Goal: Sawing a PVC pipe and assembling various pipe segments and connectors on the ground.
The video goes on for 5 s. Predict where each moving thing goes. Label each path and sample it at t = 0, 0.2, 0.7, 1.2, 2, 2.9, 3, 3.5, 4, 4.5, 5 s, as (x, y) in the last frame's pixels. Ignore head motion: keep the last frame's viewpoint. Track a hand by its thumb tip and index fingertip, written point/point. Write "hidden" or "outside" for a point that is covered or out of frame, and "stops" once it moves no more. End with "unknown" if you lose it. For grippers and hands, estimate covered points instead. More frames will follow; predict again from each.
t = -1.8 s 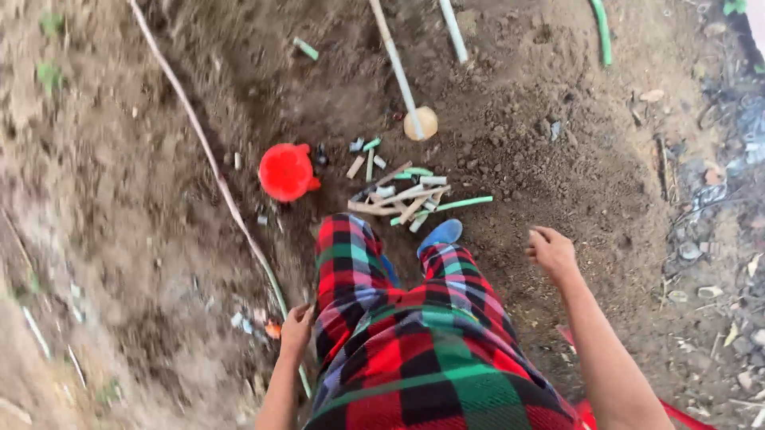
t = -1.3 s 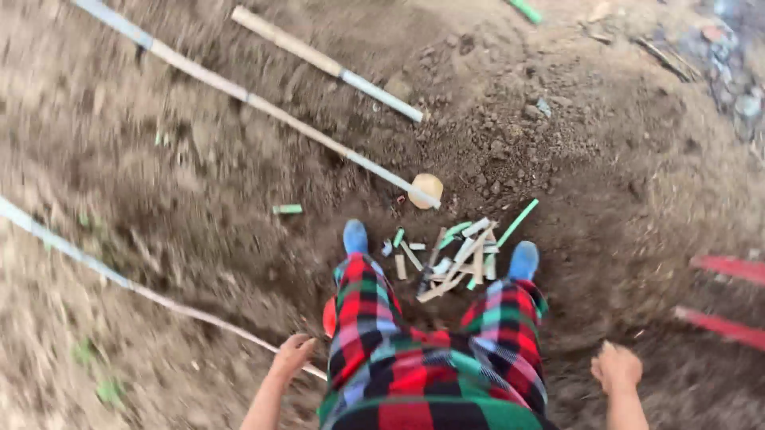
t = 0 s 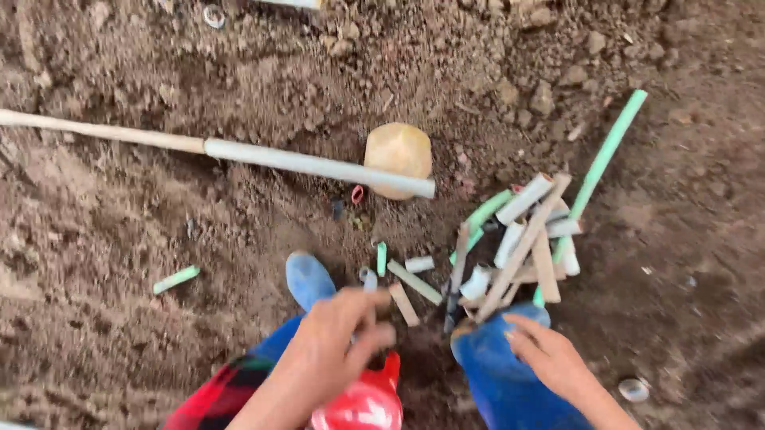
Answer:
long grey PVC pipe joined to tan hose: (319, 167) (319, 167) (319, 167) (319, 167) (418, 233) (418, 221) stops
hacksaw blade with black wrapped handle: (457, 277) (457, 277) (457, 277) (504, 328) (487, 321) (475, 268) (475, 267) (471, 249) (470, 264) (472, 258) (473, 240)
left hand: (383, 337)/(382, 303) (388, 373)/(388, 329) (472, 349)/(485, 314) (464, 284)/(461, 263) (447, 241)/(442, 228) stops
right hand: (516, 344)/(509, 329) (547, 376)/(537, 364) (504, 355)/(504, 352) (479, 331)/(486, 334) (445, 335)/(451, 324) (449, 291)/(453, 281) (449, 290)/(452, 280) (449, 269)/(451, 262) (447, 290)/(449, 282) (447, 284)/(449, 275) (454, 256)/(454, 249)

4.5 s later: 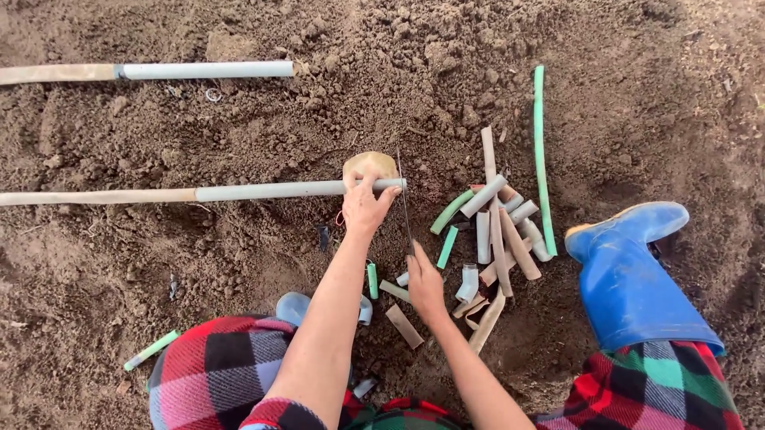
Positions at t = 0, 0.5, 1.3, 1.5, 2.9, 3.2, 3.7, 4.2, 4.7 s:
hacksaw blade with black wrapped handle: (405, 217) (406, 180) (411, 219) (410, 204) (412, 197) (414, 218) (407, 194) (409, 185) (415, 219)
right hand: (412, 257)/(414, 241) (407, 212)/(408, 200) (420, 256)/(417, 245) (414, 241)/(410, 230) (413, 232)/(411, 220) (416, 260)/(414, 245) (409, 234)/(409, 222) (409, 222)/(408, 210) (418, 262)/(417, 249)

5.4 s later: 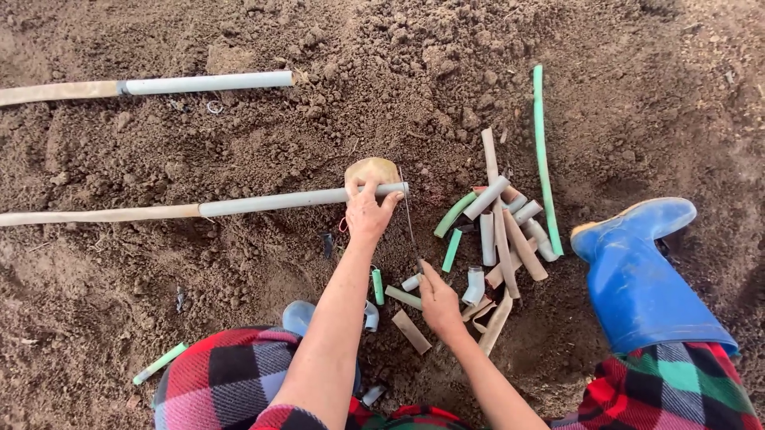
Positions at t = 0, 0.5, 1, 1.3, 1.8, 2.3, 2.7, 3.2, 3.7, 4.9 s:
hacksaw blade with black wrapped handle: (414, 238) (413, 238) (402, 184) (411, 221) (401, 181) (416, 238) (399, 182) (412, 222) (407, 207) (406, 201)
right hand: (423, 278)/(420, 260) (422, 276)/(421, 259) (410, 213)/(408, 203) (421, 259)/(419, 245) (410, 212)/(409, 202) (426, 274)/(424, 259) (407, 209)/(407, 199) (421, 253)/(418, 240) (420, 243)/(414, 229) (419, 230)/(414, 220)

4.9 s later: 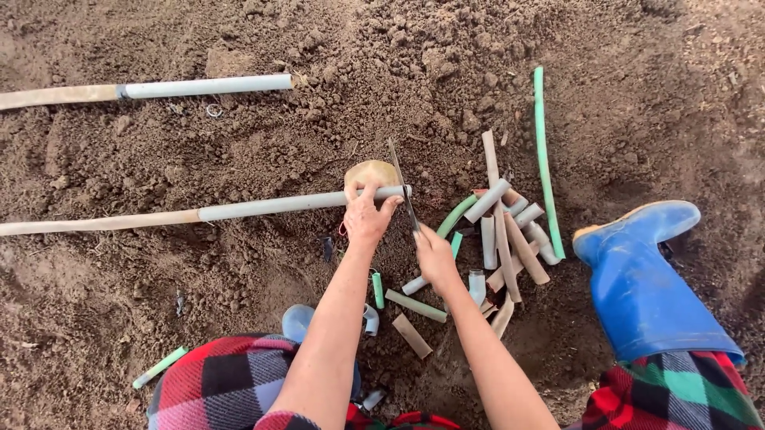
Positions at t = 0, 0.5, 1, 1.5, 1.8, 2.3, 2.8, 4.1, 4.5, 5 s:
long grey PVC pipe joined to tan hose: (304, 202) (301, 203) (302, 202) (298, 204) (303, 204) (306, 208) (297, 232) (298, 220) (301, 216) (306, 216)
hacksaw blade with black wrapped handle: (409, 205) (411, 225) (401, 187) (423, 263) (440, 248) (433, 288) (435, 274) stops
long flat tan hose offcut: (501, 217) (501, 217) (501, 217) (501, 217) (501, 217) (501, 217) (501, 217) (497, 199) (500, 186) (601, 164)
thin PVC ring: hidden hidden hidden (405, 201) (405, 201) (404, 214) (402, 231) (386, 349) stops
left hand: (401, 200)/(381, 188) (400, 200)/(381, 189) (400, 200)/(380, 189) (401, 200)/(381, 189) (400, 204)/(383, 190) (378, 207)/(379, 191) (376, 239)/(373, 209) (376, 239)/(373, 210) (381, 237)/(377, 208) (384, 235)/(381, 208)
right hand: (422, 234)/(417, 224) (425, 260)/(418, 248) (413, 212)/(408, 203) (431, 285)/(428, 272) (444, 288)/(448, 273) (442, 280)/(450, 266) (407, 242)/(408, 220) (489, 236)/(499, 228) (496, 247)/(503, 240) (552, 221)/(554, 222)

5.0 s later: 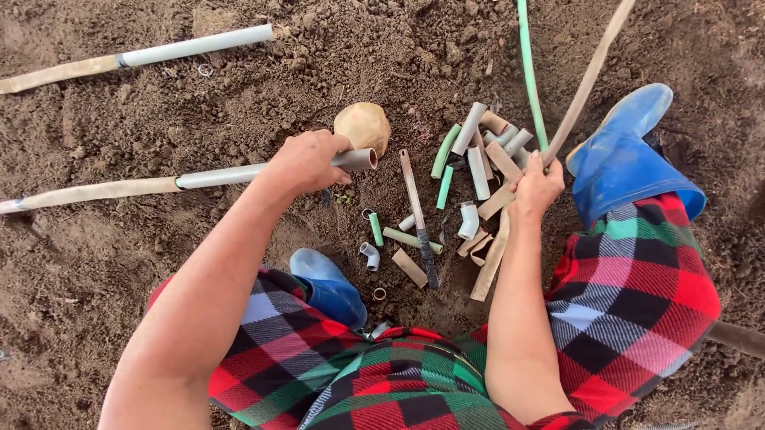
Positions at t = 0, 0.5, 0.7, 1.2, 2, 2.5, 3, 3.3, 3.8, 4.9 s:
long flat tan hose offcut: (587, 84) (543, 147) (543, 147) (543, 147) (543, 147) (551, 137) (529, 85) (526, 97) (456, 122) (414, 176)
straight dull green pipe segment: (412, 240) (412, 240) (412, 240) (412, 240) (412, 240) (412, 240) (412, 240) (412, 240) (412, 240) (399, 212)
short tan hose piece with red interior: (507, 165) (507, 165) (507, 165) (507, 165) (517, 163) (518, 179) stops
right hand: (538, 154)/(541, 155) (448, 189)/(455, 182) (464, 189)/(471, 182) (488, 169)/(493, 160) (509, 164)/(514, 158) (539, 199)/(553, 189) (517, 144)/(533, 136) (518, 147)/(532, 148) (458, 174)/(466, 174) (411, 190)/(419, 188)

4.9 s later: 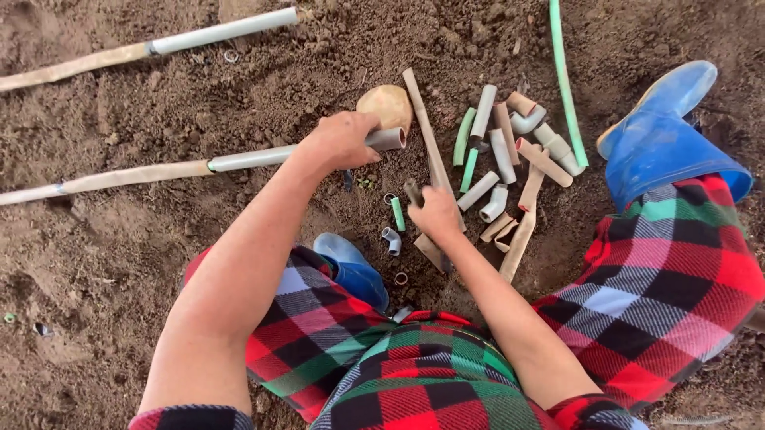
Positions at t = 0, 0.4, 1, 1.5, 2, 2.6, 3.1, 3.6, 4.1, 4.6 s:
long flat tan hose offcut: (432, 148) (432, 148) (432, 148) (432, 148) (432, 148) (432, 148) (422, 140) (416, 144) stops
straight dull green pipe segment: (415, 195) (463, 119) (444, 128) (435, 129) (414, 126) (486, 158) (508, 174) stops
left hand: (368, 157)/(370, 143) (379, 160)/(372, 144) (383, 163)/(374, 144) (386, 167)/(385, 138) (393, 160)/(389, 136) (397, 157)/(393, 137) (398, 160)/(392, 142) stops
right hand: (426, 171)/(435, 170) (464, 117)/(474, 113) (447, 125)/(455, 121) (426, 130)/(436, 121) (420, 122)/(420, 118) (477, 162)/(495, 155) (424, 197)/(438, 183) (465, 153)/(469, 153) (483, 151)/(487, 150) (463, 134)/(484, 121)

